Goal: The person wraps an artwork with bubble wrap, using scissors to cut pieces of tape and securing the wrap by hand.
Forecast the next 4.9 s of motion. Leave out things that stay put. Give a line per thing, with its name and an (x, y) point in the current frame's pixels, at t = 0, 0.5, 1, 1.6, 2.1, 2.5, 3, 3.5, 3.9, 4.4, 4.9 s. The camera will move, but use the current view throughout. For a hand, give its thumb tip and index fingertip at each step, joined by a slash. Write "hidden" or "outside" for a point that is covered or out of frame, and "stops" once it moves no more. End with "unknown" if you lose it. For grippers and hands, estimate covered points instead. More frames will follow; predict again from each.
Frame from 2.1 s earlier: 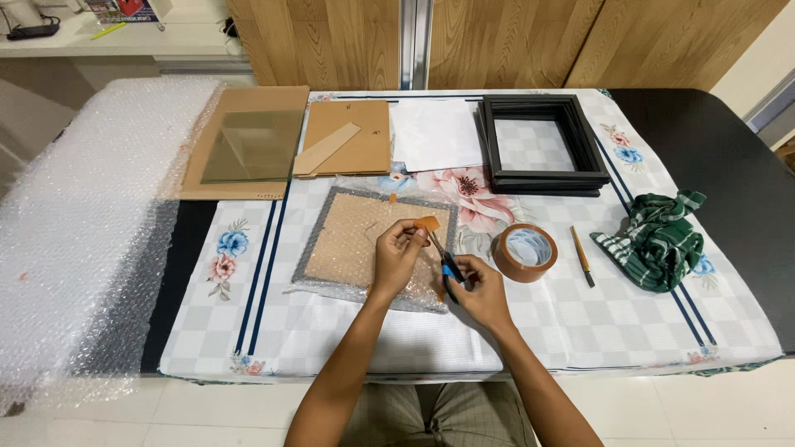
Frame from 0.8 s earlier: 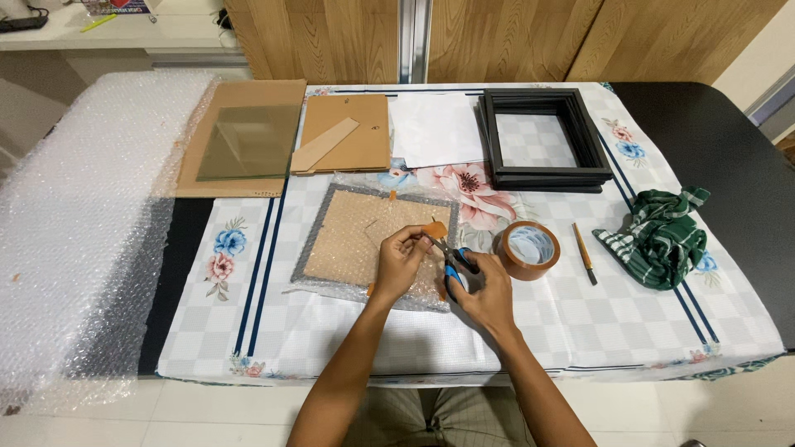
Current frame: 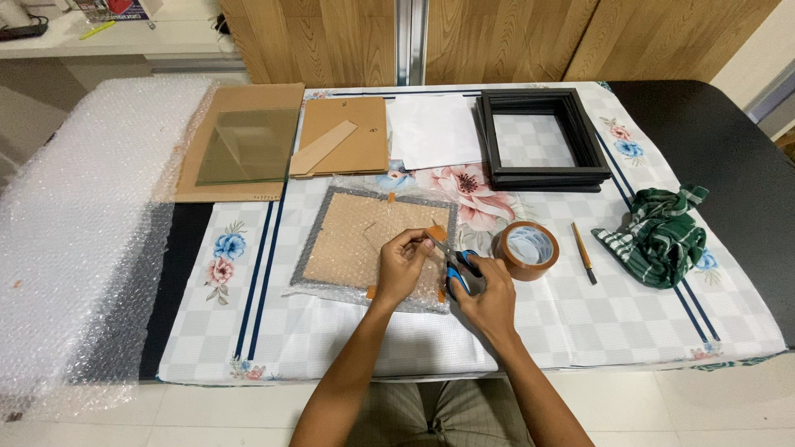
bubble-wrapped picture frame: (371, 245) (371, 245) (371, 245) (371, 245) (371, 245) (371, 245) (377, 245) (378, 247) (378, 244) (381, 245) (393, 237)
blue-handled scissors: (451, 258) (450, 259) (452, 259) (486, 265) (494, 279) (505, 291) stops
small piece of brown tape: (432, 232) (430, 230) (428, 231) (431, 234) (472, 247) (481, 262) (468, 247) (445, 252) (446, 252) hidden hidden
small piece of brown tape: hidden hidden hidden (467, 236) (478, 256) hidden hidden hidden hidden (476, 255) (476, 255)
left hand: (430, 242)/(433, 233) (427, 239)/(430, 231) (429, 240)/(431, 232) (430, 240)/(433, 231) (466, 257)/(474, 247) (475, 266)/(485, 263) (444, 289)/(442, 271) (433, 304)/(420, 287) (426, 300)/(412, 295) (362, 307)/(351, 289) (322, 309)/(325, 303)
right hand: (453, 280)/(464, 258) (454, 279)/(461, 259) (459, 277)/(466, 260) (491, 285)/(500, 273) (500, 273)/(505, 268) (487, 263)/(484, 254) (472, 246)/(473, 243) (448, 253)/(452, 244) (452, 250)/(455, 246) (425, 308)/(421, 269) (436, 281)/(430, 241)

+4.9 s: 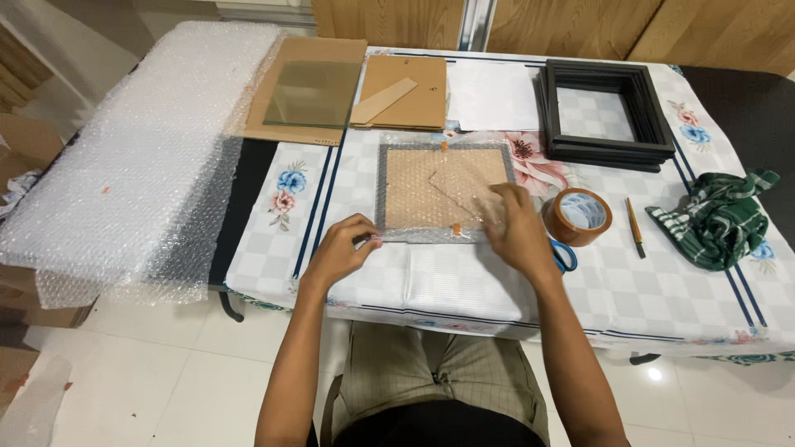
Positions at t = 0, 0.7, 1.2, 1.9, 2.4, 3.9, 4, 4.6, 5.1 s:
small piece of brown tape: hidden (377, 228) (375, 227) (373, 226) hidden (378, 219) (378, 219) (378, 219) (385, 192)
small piece of brown tape: (527, 215) (527, 215) (527, 215) (527, 215) (527, 215) hidden hidden (528, 185) (518, 169)
left hand: (379, 242)/(382, 237) (371, 225)/(377, 224) (369, 224)/(377, 225) (369, 223)/(376, 209) (427, 198)/(436, 190) (520, 241)/(532, 181) (519, 241)/(532, 179) (445, 195)/(438, 170) (385, 179)/(375, 166)
right hand: (488, 232)/(488, 191) (382, 222)/(381, 222) (383, 222)/(383, 222) (376, 224)/(384, 227) (465, 220)/(468, 210) (527, 211)/(530, 210) (526, 213)/(529, 210) (529, 187)/(524, 178) (501, 185)/(515, 169)

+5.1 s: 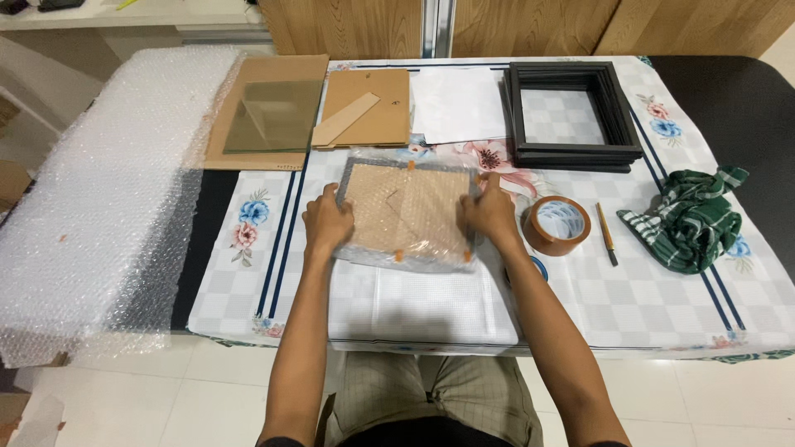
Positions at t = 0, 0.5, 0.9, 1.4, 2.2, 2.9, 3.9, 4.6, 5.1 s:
bubble-wrapped picture frame: (405, 210) (404, 228) (406, 222) (405, 214) (384, 223) stops
small piece of brown tape: (343, 217) (348, 188) (352, 166) (434, 148) (446, 171) stops
small piece of brown tape: (481, 183) hidden hidden hidden hidden hidden (454, 258) stops
left hand: (347, 202)/(337, 188) (377, 201)/(366, 173) (375, 230)/(354, 199) (392, 192)/(399, 177) (443, 282)/(442, 259) (450, 266)/(447, 265) (450, 263)/(450, 258) (449, 259)/(449, 257) (440, 256)/(452, 237)
right hand: (465, 200)/(479, 183) (458, 222)/(469, 196) (455, 225)/(460, 197) (427, 263)/(418, 232) (456, 296)/(450, 243) (467, 272)/(465, 267) (461, 260)/(461, 255) (459, 270)/(457, 258) (477, 264)/(471, 253)

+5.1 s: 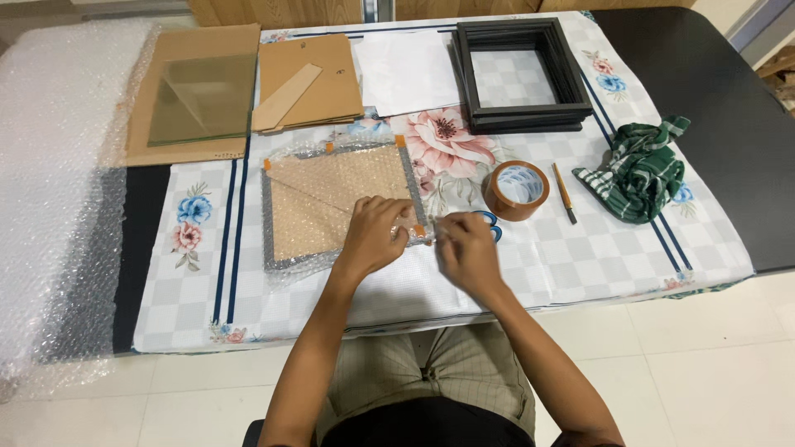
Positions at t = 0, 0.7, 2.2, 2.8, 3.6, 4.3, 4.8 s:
blue-handled scissors: (487, 226) (503, 245) (511, 246) stops
left hand: (404, 232)/(414, 211) (481, 221)/(494, 194) (499, 230)/(520, 172) (499, 229)/(519, 170) stops
right hand: (443, 236)/(435, 225) (521, 242)/(518, 230) (515, 209)/(528, 186) (518, 203)/(520, 198) (521, 202)/(519, 197) (516, 188)/(519, 190) (524, 190)/(526, 196)

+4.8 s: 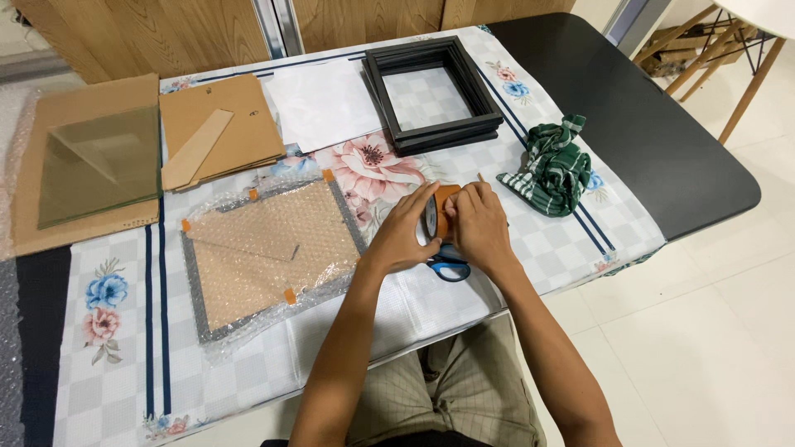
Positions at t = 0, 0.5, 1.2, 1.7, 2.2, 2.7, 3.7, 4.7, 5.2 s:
blue-handled scissors: (443, 264) (443, 264) (440, 261) (510, 221) (500, 211) (483, 208) (484, 249) stops
brown tape roll: (441, 212) (435, 213) (441, 211) (442, 213) (440, 218) (444, 217) (436, 211) (421, 211) (421, 211)
small piece of brown tape: hidden hidden hidden hidden hidden (440, 191) (418, 186) (316, 258) (287, 286)
left hand: (439, 245)/(440, 182) (440, 214)/(442, 204) (436, 198)/(435, 197) (434, 195)/(434, 198) (435, 198)/(436, 203) (441, 221)/(439, 201) (439, 225)/(421, 189) (320, 286)/(319, 262) (220, 370)/(202, 343)
right hand: (451, 205)/(454, 210) (446, 203)/(455, 207) (457, 276)/(457, 263) (506, 249)/(504, 226) (511, 231)/(509, 207) (500, 226)/(493, 202) (488, 262)/(500, 258) (325, 263)/(318, 257) (255, 343)/(229, 323)

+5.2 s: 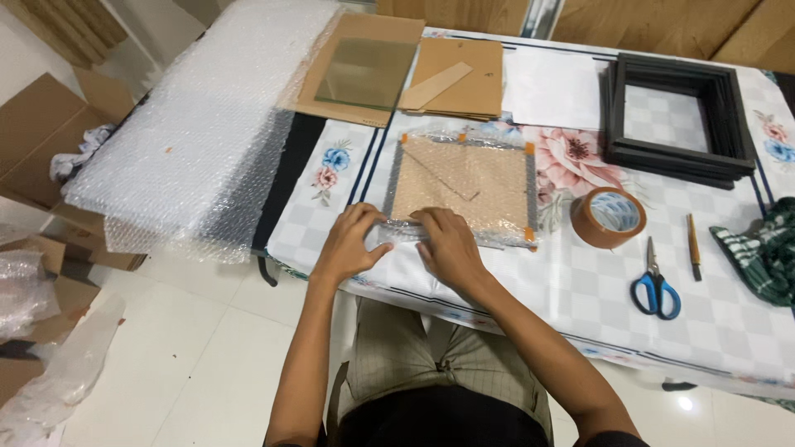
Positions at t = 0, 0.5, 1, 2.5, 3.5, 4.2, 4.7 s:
bubble-wrapped picture frame: (461, 187) (472, 188) (471, 188) (473, 186) (475, 187) (467, 186) (481, 139)
small piece of brown tape: (529, 148) (529, 148) (529, 148) (529, 148) (529, 148) (536, 140) (596, 100)
small piece of brown tape: (529, 233) (529, 233) (529, 233) (529, 233) (529, 233) (539, 213) (547, 198)
small piece of brown tape: (472, 213) (437, 223) (406, 232) (395, 225) (401, 224) (404, 218) (412, 179)
left hand: (387, 250)/(386, 224) (406, 236)/(405, 235) (406, 232)/(403, 234) (398, 225)/(401, 222) (403, 221)/(400, 210) (405, 186)/(401, 179) (405, 150)/(396, 135)
right hand: (421, 245)/(414, 218) (428, 239)/(418, 225) (426, 239)/(421, 202) (410, 227)/(408, 227) (407, 234)/(410, 221) (537, 188)/(545, 188) (566, 165)/(582, 152)

